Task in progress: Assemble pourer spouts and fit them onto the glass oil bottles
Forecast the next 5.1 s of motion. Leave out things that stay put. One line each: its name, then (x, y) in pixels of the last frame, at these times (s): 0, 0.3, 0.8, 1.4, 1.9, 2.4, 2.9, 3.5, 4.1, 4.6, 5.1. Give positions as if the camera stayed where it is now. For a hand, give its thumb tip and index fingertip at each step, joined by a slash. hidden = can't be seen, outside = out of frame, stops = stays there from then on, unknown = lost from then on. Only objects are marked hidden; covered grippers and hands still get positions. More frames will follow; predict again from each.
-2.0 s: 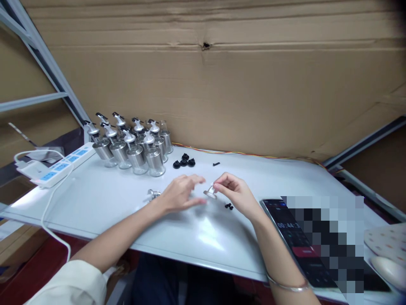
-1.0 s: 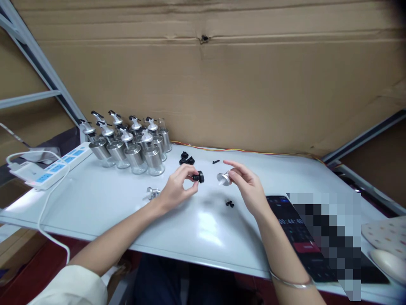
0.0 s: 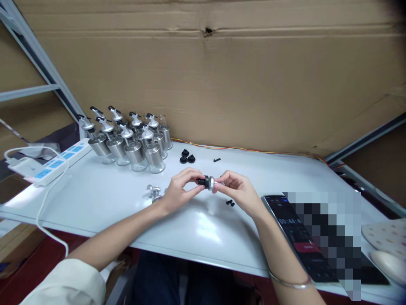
silver pourer spout: (212, 183) (212, 186) (210, 187) (212, 185) (211, 181) (207, 186) (207, 190) (206, 189) (205, 183) (208, 181) (208, 181)
black round stopper: (204, 182) (205, 185) (204, 187) (206, 184) (210, 184) (206, 190) (207, 194) (205, 193) (205, 185) (208, 188) (207, 191)
black spout lever: hidden hidden hidden hidden hidden (231, 175) (231, 175) (231, 175) (231, 175) (230, 176) (233, 183)
left hand: (204, 186)/(205, 181) (204, 188)/(207, 184) (205, 191)/(208, 186) (204, 188)/(207, 176) (209, 188)/(205, 183) (212, 193)/(202, 186) (208, 200)/(201, 191) (205, 197)/(200, 191) (209, 190)/(206, 184) (208, 194)/(207, 183) (209, 196)/(214, 187)
right hand: (213, 185)/(218, 186) (213, 187)/(219, 188) (211, 188)/(217, 190) (212, 184)/(212, 184) (214, 178)/(211, 179) (205, 192)/(209, 188) (208, 198)/(213, 193) (204, 196)/(211, 192) (206, 186)/(210, 186) (237, 180)/(227, 176) (236, 185)/(230, 185)

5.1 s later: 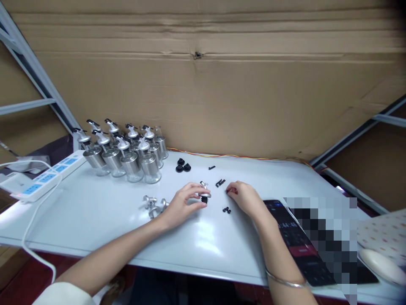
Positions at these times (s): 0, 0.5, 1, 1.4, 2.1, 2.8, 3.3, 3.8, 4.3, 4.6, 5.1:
silver pourer spout: (204, 189) (206, 195) (209, 201) (210, 200) (205, 194) (204, 189) (213, 178) (219, 175) (242, 173) (246, 173) (247, 170)
black round stopper: (204, 199) (204, 203) (205, 206) (206, 207) (203, 202) (202, 198) (210, 186) (216, 183) (235, 175) (239, 176) (240, 174)
black spout lever: (228, 190) (220, 184) (216, 190) (217, 194) (207, 185) (205, 181) (215, 169) (219, 168) (250, 165) (254, 165) (256, 161)
steel-sleeved glass oil bottle: (162, 147) (162, 147) (162, 147) (162, 147) (162, 147) (162, 147) (161, 147) (160, 147) (178, 137) (207, 216) (206, 214)
left hand: (206, 205)/(211, 195) (207, 208)/(206, 186) (206, 212)/(212, 187) (208, 214)/(215, 188) (206, 208)/(208, 181) (206, 203)/(205, 177) (178, 138)/(176, 125) (165, 133)/(161, 127) (177, 115)/(179, 110) (207, 185)/(210, 177) (216, 206)/(218, 192)
right hand: (232, 192)/(226, 193) (223, 186)/(217, 185) (215, 190)/(214, 187) (215, 190)/(215, 194) (208, 193)/(204, 184) (203, 197)/(205, 186) (211, 186)/(217, 173) (218, 181)/(223, 167) (238, 170)/(235, 168) (245, 170)/(240, 168) (244, 178)/(241, 165)

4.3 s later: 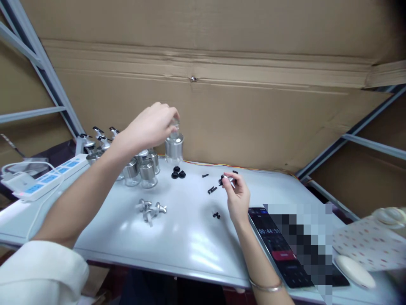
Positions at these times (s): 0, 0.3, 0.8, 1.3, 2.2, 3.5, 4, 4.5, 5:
silver pourer spout: (229, 180) (232, 180) (231, 177) (204, 186) (203, 189) (204, 193) (139, 153) (141, 156) (144, 153)
black round stopper: (223, 181) (226, 182) (225, 180) (200, 195) (197, 196) hidden hidden hidden hidden
black spout lever: (235, 173) (238, 172) (238, 170) (206, 175) (206, 178) (210, 186) (143, 147) (143, 152) (145, 148)
steel-sleeved glass oil bottle: (174, 146) (195, 215) (194, 214) (194, 217) (192, 218) (197, 217) (139, 176) (144, 177) (149, 175)
left hand: (174, 128)/(176, 123) (196, 188)/(199, 182) (202, 206)/(205, 195) (198, 206)/(211, 188) (196, 186)/(206, 198) (173, 170)/(182, 175) (117, 156)/(117, 149) (129, 159)/(124, 148) (129, 158)/(122, 149)
right hand: (225, 177)/(223, 175) (230, 177)/(227, 175) (228, 183)/(227, 173) (205, 197)/(197, 187) (198, 204)/(193, 188) (204, 202)/(195, 195) (134, 162)/(129, 158) (137, 161)/(134, 160) (141, 130)/(138, 129)

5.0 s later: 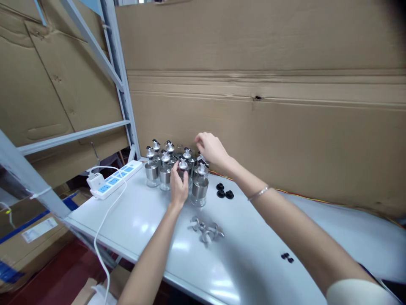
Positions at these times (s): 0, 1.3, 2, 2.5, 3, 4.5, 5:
steel-sleeved glass oil bottle: hidden hidden (193, 145) (182, 114) (174, 188) (184, 182) (179, 183)
steel-sleeved glass oil bottle: hidden hidden (177, 155) (163, 110) (145, 178) (169, 175) (164, 178)
steel-sleeved glass oil bottle: hidden hidden hidden (150, 108) (125, 175) (152, 171) (150, 174)
cluster of oil bottles with spouts: (174, 165) (174, 165) (174, 165) (174, 165) (174, 165) (174, 165) (179, 158)
right hand: (199, 146)/(195, 144) (187, 156)/(190, 158) (192, 134)/(192, 134) (192, 86)/(189, 85) (174, 176)/(171, 176) (220, 167)/(212, 164) unknown

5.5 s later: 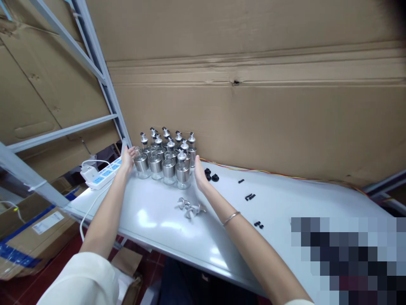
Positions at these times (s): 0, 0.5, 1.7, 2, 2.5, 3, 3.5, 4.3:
silver pourer spout: (200, 208) (201, 206) (237, 203) (235, 198) (238, 209) (240, 207) stops
small black spout cap: hidden hidden (262, 225) (262, 225) (260, 223) (251, 203) (254, 206) (256, 203)
left hand: (124, 141)/(138, 147) (197, 202)/(200, 191) (238, 217)/(240, 206) (238, 215)/(238, 203) (241, 225)/(240, 214) (243, 223)/(244, 213) stops
right hand: (191, 156)/(188, 154) (205, 215)/(200, 203) (250, 191)/(250, 196) (264, 198)/(262, 200) (261, 227)/(255, 223) (247, 206)/(244, 202) (249, 210)/(246, 205) (252, 203)/(244, 202)

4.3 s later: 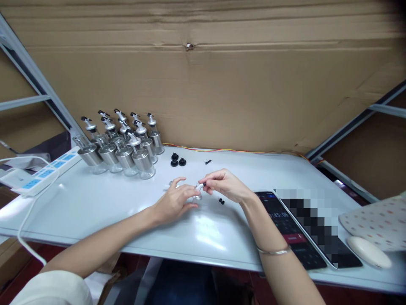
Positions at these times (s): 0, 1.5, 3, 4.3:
small black spout cap: (204, 184) (207, 191) (201, 180) (199, 176)
left hand: (197, 205)/(201, 195) (200, 213)/(203, 196) (195, 197)/(198, 188) (193, 194)/(195, 183)
right hand: (205, 184)/(200, 184) (208, 190)/(200, 192) (224, 169)/(216, 168) (218, 177)/(215, 179)

